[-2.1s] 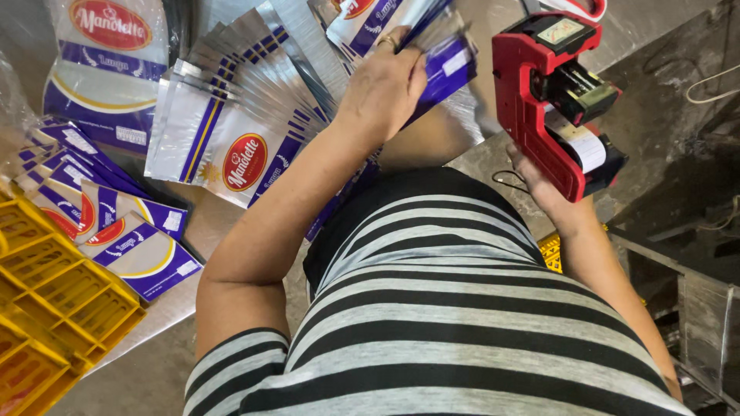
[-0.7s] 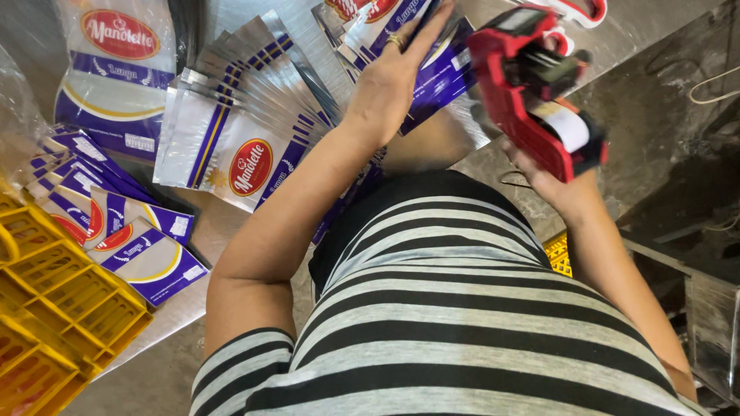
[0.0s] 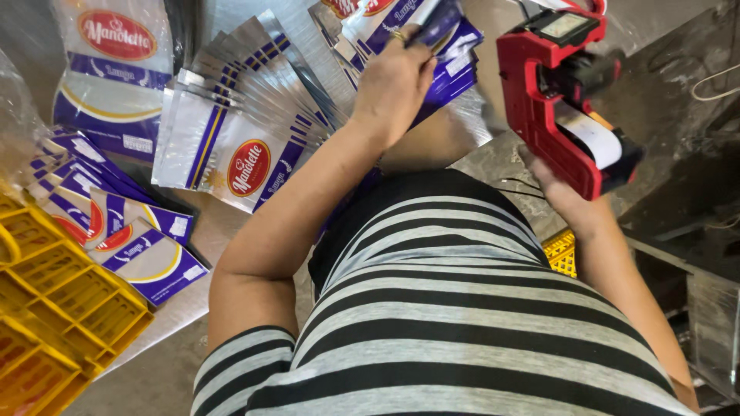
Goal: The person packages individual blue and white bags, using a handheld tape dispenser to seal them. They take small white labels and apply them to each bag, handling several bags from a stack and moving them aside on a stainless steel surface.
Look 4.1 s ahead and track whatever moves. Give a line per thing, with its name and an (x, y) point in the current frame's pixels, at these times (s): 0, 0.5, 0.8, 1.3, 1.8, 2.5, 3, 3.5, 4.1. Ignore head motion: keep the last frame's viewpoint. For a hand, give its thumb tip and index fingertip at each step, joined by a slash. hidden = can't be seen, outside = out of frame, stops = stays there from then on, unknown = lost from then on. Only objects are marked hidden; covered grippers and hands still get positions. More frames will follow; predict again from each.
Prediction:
red handheld label gun: (557, 102) (524, 95) (535, 117) (541, 105) (529, 111) (542, 96) (547, 106) (551, 102) (512, 100)
left hand: (433, 71)/(429, 62) (418, 62)/(435, 26) (410, 77)/(454, 31) (431, 81)/(422, 78) (424, 58)/(414, 56) (434, 61)/(426, 52) (437, 96)/(439, 56) (439, 75)/(423, 66) (424, 77)/(444, 53)
right hand: (525, 157)/(533, 139) (509, 152)/(520, 118) (527, 175)/(546, 130) (508, 159)/(517, 142) (503, 157)/(517, 128) (514, 150)/(523, 124) (537, 168)/(548, 126) (522, 160)/(533, 131) (512, 160)/(527, 119)

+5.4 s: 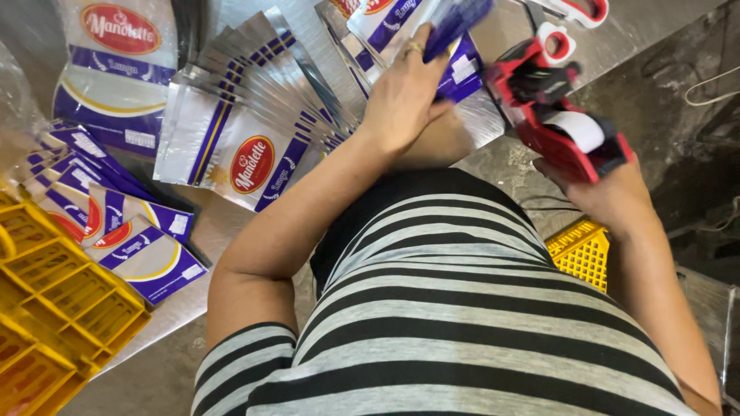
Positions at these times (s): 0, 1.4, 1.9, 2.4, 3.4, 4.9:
red handheld label gun: (553, 110) (549, 106) (535, 99) (561, 109) (556, 109) (523, 104)
bunch of blue and white bags: (416, 23) (414, 25) (403, 25) (420, 21) (429, 26) (399, 27)
left hand: (442, 98)/(447, 53) (433, 98)/(436, 60) (411, 71)/(443, 27) (430, 95)/(429, 65) (441, 95)/(442, 62) (416, 51)/(409, 35)
right hand: (537, 170)/(554, 133) (527, 163)/(548, 131) (516, 158)/(525, 119) (525, 165)/(544, 131) (519, 166)/(526, 148) (500, 161)/(513, 133)

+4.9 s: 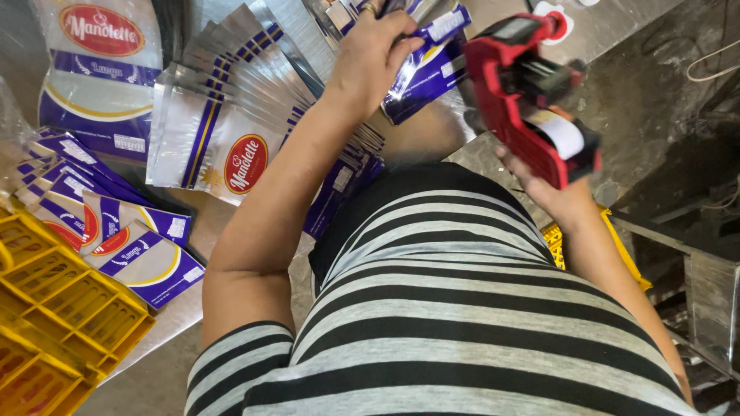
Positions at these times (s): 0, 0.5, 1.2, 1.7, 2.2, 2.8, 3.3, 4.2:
red handheld label gun: (526, 98) (581, 99) (506, 75) (545, 61) (572, 62) (555, 90) (533, 69) (581, 75)
bunch of blue and white bags: (399, 16) (353, 27) (83, 191) (62, 191) (104, 176) stops
bunch of blue and white bags: hidden (406, 31) (406, 31) (406, 31) (406, 31) (406, 18) (412, 17) (416, 14)
left hand: (417, 43)/(410, 27) (384, 10)/(374, 5) (143, 208)/(129, 204) (153, 209)/(144, 210) (431, 74)/(435, 19) (434, 44)/(429, 39) (416, 39)/outside (434, 40)/(422, 37)
right hand: (502, 157)/(516, 128) (550, 162)/(564, 135) (498, 131)/(502, 135) (520, 131)/(526, 121) (526, 130)/(537, 114) (522, 145)/(532, 126) (514, 133)/(532, 99) (533, 132)/(544, 118)

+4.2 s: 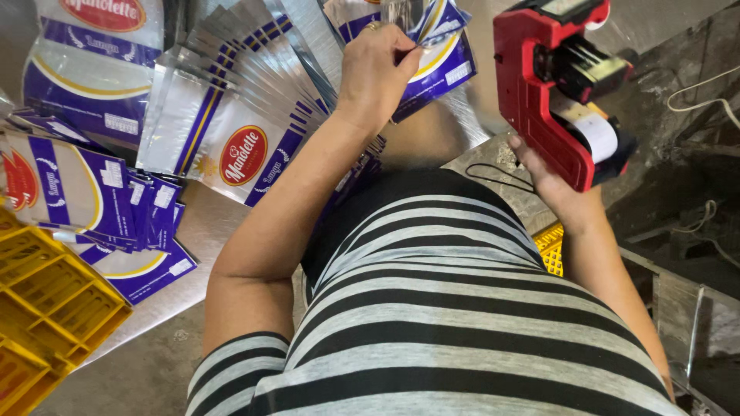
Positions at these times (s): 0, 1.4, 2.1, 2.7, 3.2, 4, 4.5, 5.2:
red handheld label gun: (558, 92) (519, 99) (521, 116) (539, 113) (496, 101) (534, 120) (506, 120) (533, 114)
bunch of blue and white bags: (402, 25) (403, 27) (394, 30) (420, 38) (408, 36) (413, 47) stops
left hand: (419, 52)/(408, 48) (421, 72)/(432, 49) (427, 100)/(424, 54) (427, 72)/(413, 69) (407, 73)/(425, 49) (432, 81)/(414, 82) (426, 91)/(434, 62) (437, 79)/(420, 75)
right hand: (513, 145)/(523, 131) (503, 157)/(516, 122) (511, 173)/(533, 118) (511, 163)/(520, 136) (493, 159)/(504, 124) (511, 165)/(511, 136) (503, 172)/(521, 132) (507, 160)/(513, 135)

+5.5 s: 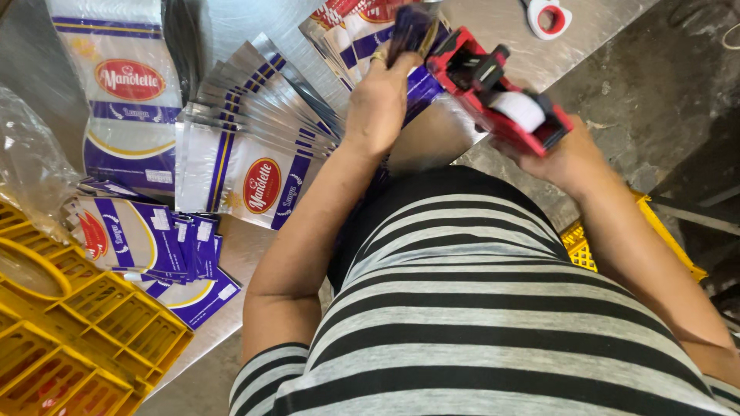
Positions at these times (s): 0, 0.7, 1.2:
red handheld label gun: (495, 92) (513, 88) (566, 90)
left hand: (411, 69)/(418, 40) (400, 78)/(417, 45) (425, 93)/(420, 83)
right hand: (504, 152)/(513, 113) (522, 146)/(523, 104) (548, 157)/(556, 123)

